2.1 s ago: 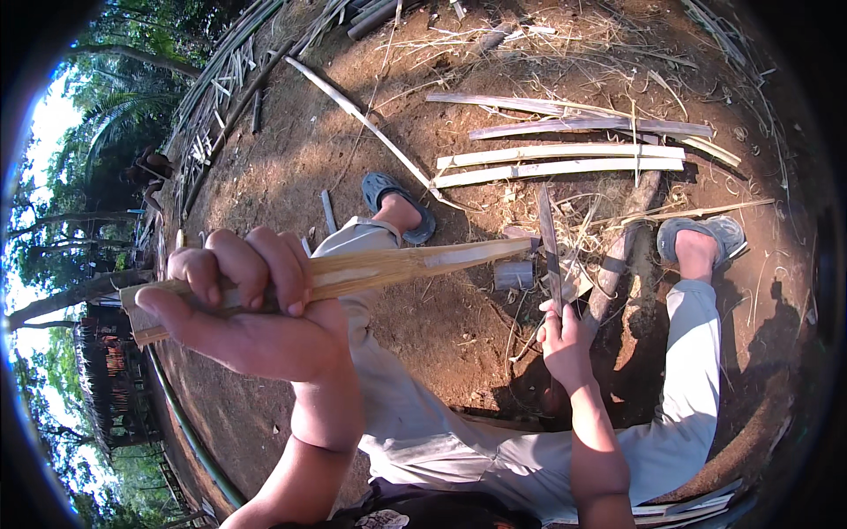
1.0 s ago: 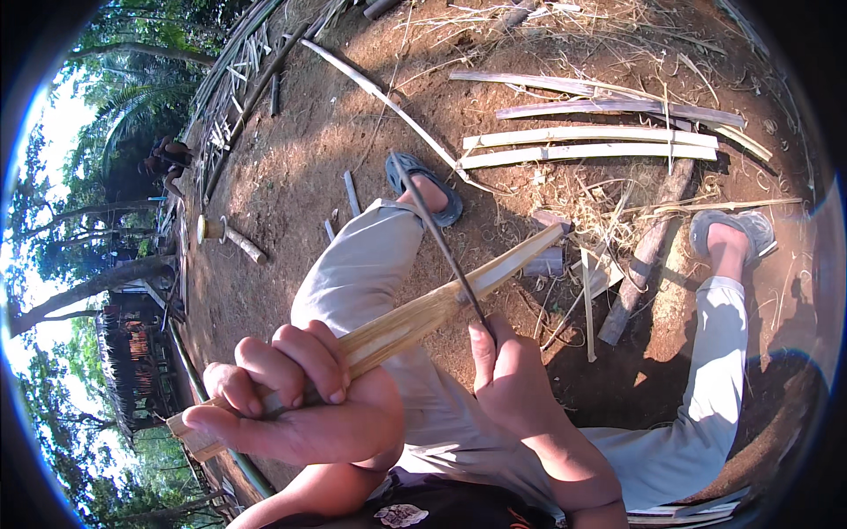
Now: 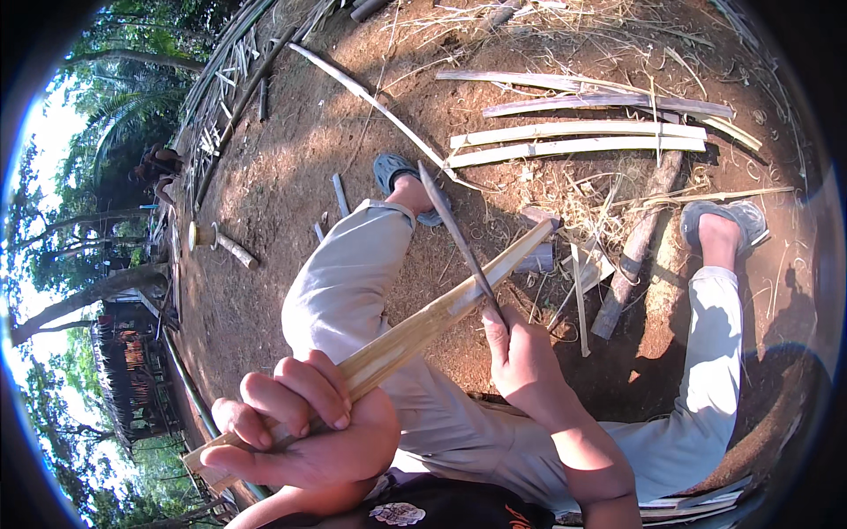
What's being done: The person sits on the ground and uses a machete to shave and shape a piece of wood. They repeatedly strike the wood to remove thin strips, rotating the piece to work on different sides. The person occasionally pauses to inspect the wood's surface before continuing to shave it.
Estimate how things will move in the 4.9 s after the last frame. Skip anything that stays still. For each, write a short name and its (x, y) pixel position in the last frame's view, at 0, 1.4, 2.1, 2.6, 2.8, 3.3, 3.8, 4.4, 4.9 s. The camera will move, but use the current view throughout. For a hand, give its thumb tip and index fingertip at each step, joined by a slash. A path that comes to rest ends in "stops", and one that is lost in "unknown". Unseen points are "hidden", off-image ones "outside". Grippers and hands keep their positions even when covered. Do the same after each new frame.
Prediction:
machete: (467, 258) (514, 192) (476, 228) (495, 242) (563, 202) (534, 206) (537, 190) (500, 213) (489, 228)
flat bamboo strip: (408, 337) (89, 261) (172, 290) (222, 303) (213, 282) (205, 285) (195, 300) (240, 292) (240, 319)
left hand: (199, 454)/(263, 430) (58, 347)/(155, 194) (83, 310)/(166, 241) (84, 318)/(146, 250) (87, 296)/(160, 220) (77, 294)/(135, 238) (80, 315)/(149, 241) (76, 325)/(159, 253) (93, 355)/(164, 296)
right hand: (479, 321)/(490, 336) (532, 335)/(508, 338) (512, 362)/(493, 355) (520, 373)/(500, 360) (522, 384)/(498, 361) (548, 356)/(518, 345) (522, 386)/(501, 364) (517, 375)/(503, 355) (517, 379)/(502, 365)

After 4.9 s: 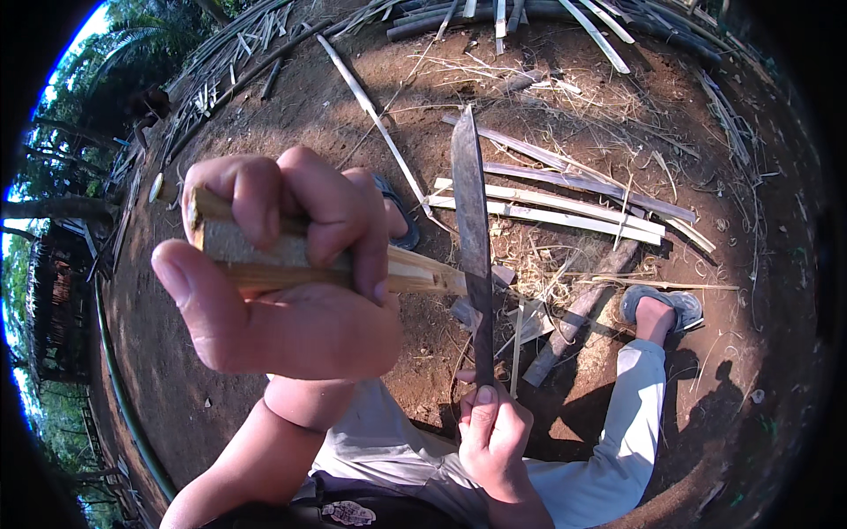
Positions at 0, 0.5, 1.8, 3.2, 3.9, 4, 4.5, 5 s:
machete: (476, 264) (479, 245) (471, 304) (793, 212) (702, 177) (686, 164) (581, 115) (704, 82)
flat bamboo strip: (364, 264) (363, 268) (421, 321) (344, 132) (470, 21) (478, 11) (244, 3) (545, 143)
left hand: (131, 245)/(263, 217) (139, 258)/(263, 223) (151, 421)/(225, 382) (126, 217)/(156, 189) (190, 150)/(254, 120) (299, 76)/(345, 88) unknown
right hand: (475, 393)/(461, 381) (472, 414)/(458, 392) (474, 370)/(475, 378) (802, 169)/(783, 161) (723, 155)/(718, 170) (708, 144)/(701, 154) (589, 94)/(566, 109) (669, 172)/(652, 167)

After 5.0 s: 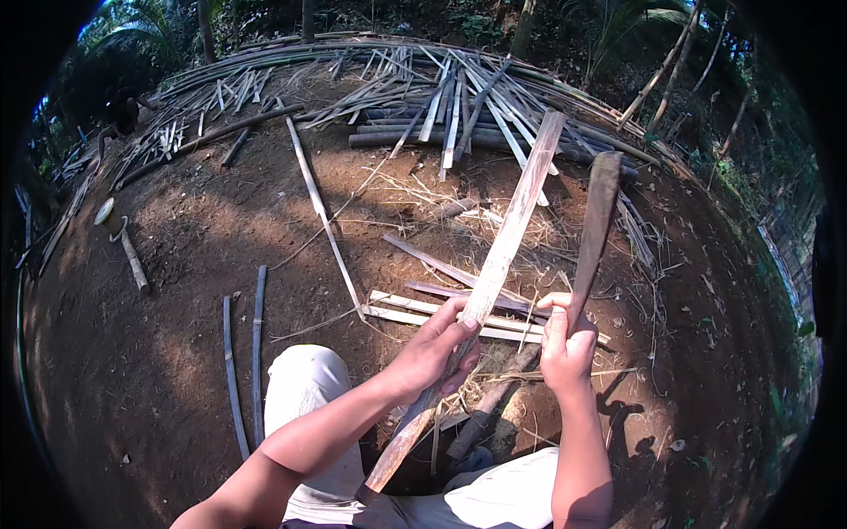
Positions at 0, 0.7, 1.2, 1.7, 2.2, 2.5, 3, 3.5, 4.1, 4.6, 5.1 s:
machete: (590, 251) (535, 267) (449, 352) (512, 274) (458, 347) (467, 328) (573, 231) (512, 269) (484, 290) (603, 228) (465, 311)
flat bamboo strip: (482, 299) (499, 356) (480, 338) (478, 352) (470, 343) (464, 350) (481, 361) (471, 342) (479, 346) (532, 381) (464, 338)
left hand: (472, 323)/(484, 315) (485, 395)/(467, 405) (467, 383)/(460, 394) (469, 390)/(453, 403) (464, 378)/(458, 384) (463, 381)/(453, 388) (481, 408)/(463, 415) (471, 370)/(456, 391) (468, 389)/(457, 409) (499, 425)/(486, 432) (460, 360)/(457, 382)
right hand: (556, 309)/(545, 307) (556, 326)/(558, 323) (514, 348)/(513, 348) (550, 307)/(551, 310) (512, 347)/(514, 345) (523, 327)/(519, 329) (585, 276)/(582, 282) (535, 314)/(535, 305) (540, 309)/(536, 308) (591, 283)/(586, 283) (516, 336)/(516, 332)

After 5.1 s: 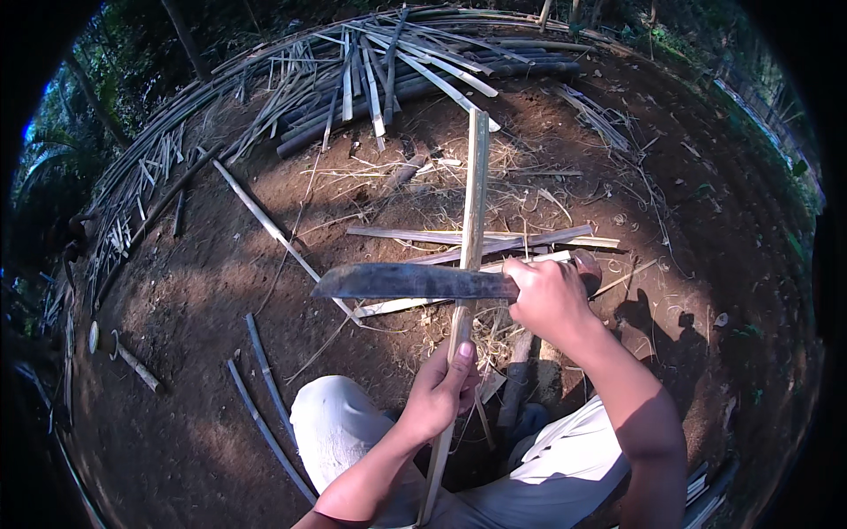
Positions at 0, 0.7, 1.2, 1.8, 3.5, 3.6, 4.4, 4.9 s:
machete: (453, 283) (469, 216) (607, 117) (443, 327) (446, 346) (447, 349) (446, 357) (479, 286)
flat bamboo strip: (462, 317) (485, 329) (572, 348) (459, 309) (465, 317) (465, 318) (468, 322) (464, 333)
left hand: (466, 346)/(474, 368) (488, 367)/(485, 379) (526, 396)/(518, 402) (453, 340)/(471, 356) (463, 371)/(473, 379) (463, 369)/(473, 378) (459, 356)/(476, 377) (466, 354)/(477, 370)
right hand: (520, 289)/(519, 284) (537, 238)/(532, 240) (588, 179)/(587, 185) (512, 314)/(511, 308) (513, 321)/(513, 325) (513, 321)/(512, 324) (518, 349)/(517, 340) (544, 279)/(542, 276)

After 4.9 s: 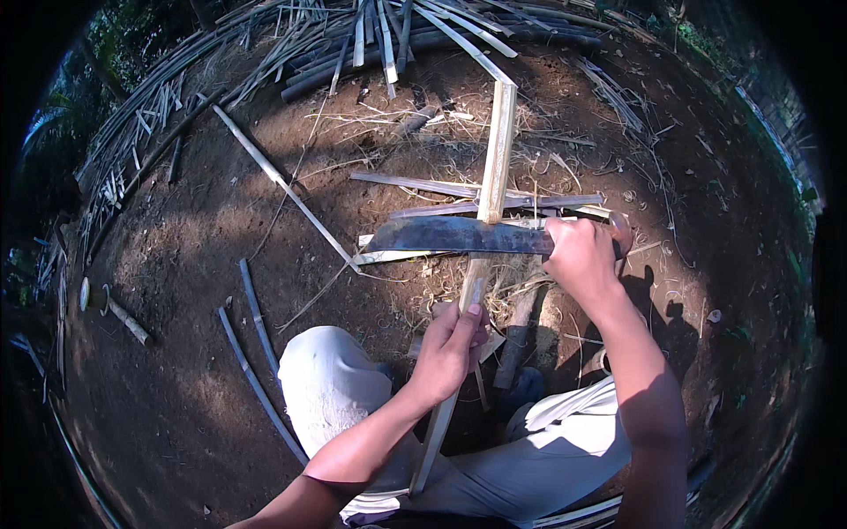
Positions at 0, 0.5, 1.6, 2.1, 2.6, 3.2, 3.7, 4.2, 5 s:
machete: (490, 238) (466, 254) (454, 282) (463, 245) (500, 183) (518, 161) (537, 161) (582, 174) (533, 118)
flat bamboo strip: (474, 284) (469, 285) (476, 284) (473, 286) (488, 292) (495, 288) (500, 289) (469, 273) (506, 288)
left hand: (475, 306)/(485, 325) (474, 309)/(474, 337) (494, 326)/(480, 339) (487, 332)/(480, 344) (504, 329)/(496, 341) (504, 328)/(496, 338) (510, 338)/(498, 353) (462, 281)/(482, 307) (516, 333)/(505, 352)
right hand: (557, 238)/(555, 236) (532, 264)/(529, 260) (518, 270)/(518, 265) (531, 252)/(529, 245) (557, 206)/(553, 206) (566, 198)/(562, 196) (575, 207)/(577, 208) (566, 200)/(582, 214) (581, 177)/(576, 181)

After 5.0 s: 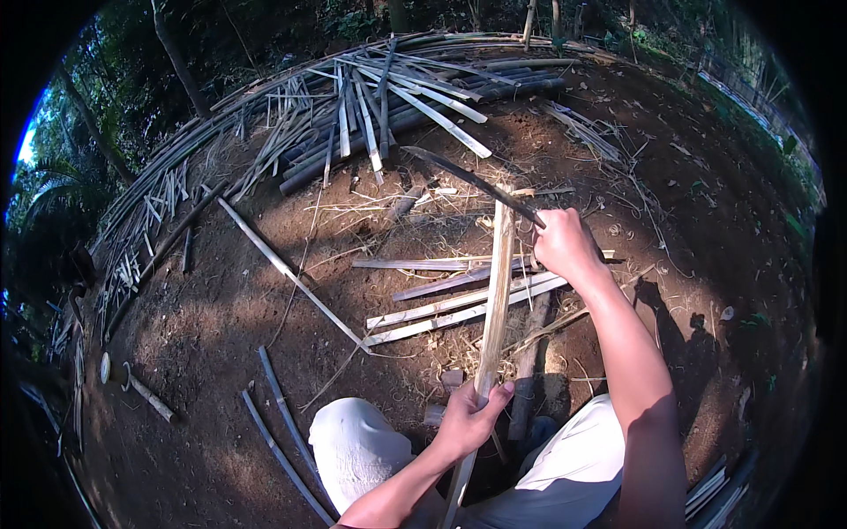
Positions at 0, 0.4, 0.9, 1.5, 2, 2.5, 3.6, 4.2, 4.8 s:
machete: (492, 192) (503, 213) (562, 205) (533, 226) (545, 211) (559, 230) (444, 312) (446, 328) (449, 343)
flat bamboo strip: (491, 350) (533, 350) (470, 338) (493, 339) (491, 327) (488, 323) (438, 326) (465, 331) (460, 337)
left hand: (505, 388)/(499, 406) (530, 409)/(511, 424) (447, 351)/(481, 381) (477, 363)/(502, 384) (483, 366)/(501, 382) (485, 368)/(496, 382) (451, 374)/(454, 352) (474, 370)/(474, 389) (477, 375)/(478, 383)
right hand: (545, 235)/(541, 240) (538, 249)/(538, 247) (535, 222)/(533, 242) (502, 250)/(491, 266) (522, 259)/(524, 273) (514, 251)/(514, 258) (500, 321)/(508, 313) (511, 313)/(511, 317) (508, 317)/(509, 322)

